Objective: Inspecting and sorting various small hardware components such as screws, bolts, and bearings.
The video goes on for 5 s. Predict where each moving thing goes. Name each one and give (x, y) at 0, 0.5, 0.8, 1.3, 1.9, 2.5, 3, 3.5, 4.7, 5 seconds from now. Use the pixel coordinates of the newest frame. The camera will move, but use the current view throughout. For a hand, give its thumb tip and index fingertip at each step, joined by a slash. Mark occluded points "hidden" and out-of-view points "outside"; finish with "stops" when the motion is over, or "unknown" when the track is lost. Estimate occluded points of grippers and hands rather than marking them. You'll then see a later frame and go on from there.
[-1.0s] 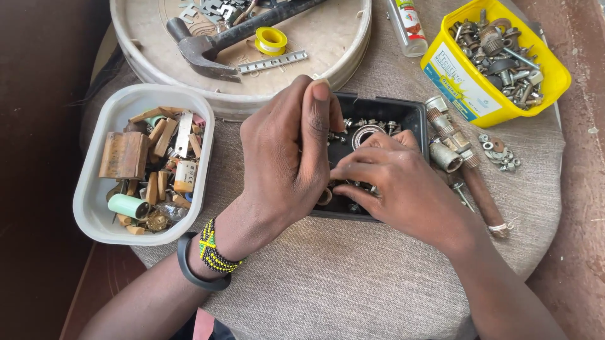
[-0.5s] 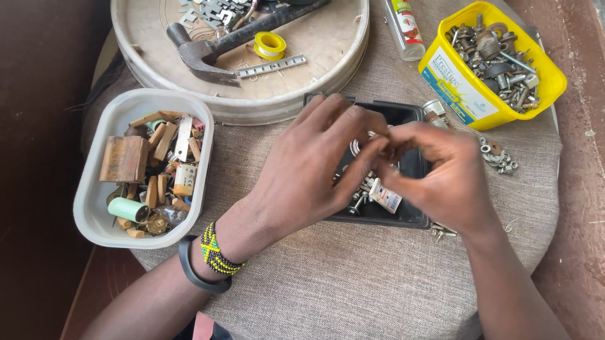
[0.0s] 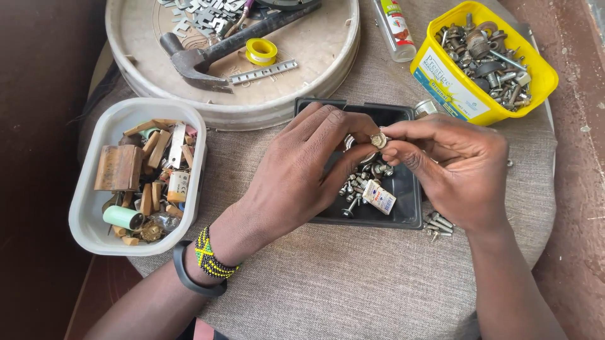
small metal bolt with nut and washer: (379, 141) (375, 144) (377, 146) (372, 145) hidden hidden (378, 150) (376, 157) (370, 150) (368, 147)
left hand: (372, 148)/(370, 139) (377, 155)/(380, 140) (384, 163)/(380, 131) (373, 154)/(353, 162) (376, 157)/(353, 165) (369, 145)/(351, 150) (366, 149)/(352, 162) (369, 145)/(351, 167) (362, 136)/(342, 164) (362, 133)/(339, 166)
right hand: (388, 144)/(387, 130) (390, 148)/(376, 150) (403, 145)/(383, 144) (402, 150)/(375, 150) (378, 151)/(375, 160) (372, 144)/(371, 134) (371, 156)/(375, 141) (369, 162)/(376, 147) (362, 159)/(371, 142) (369, 155)/(363, 137)

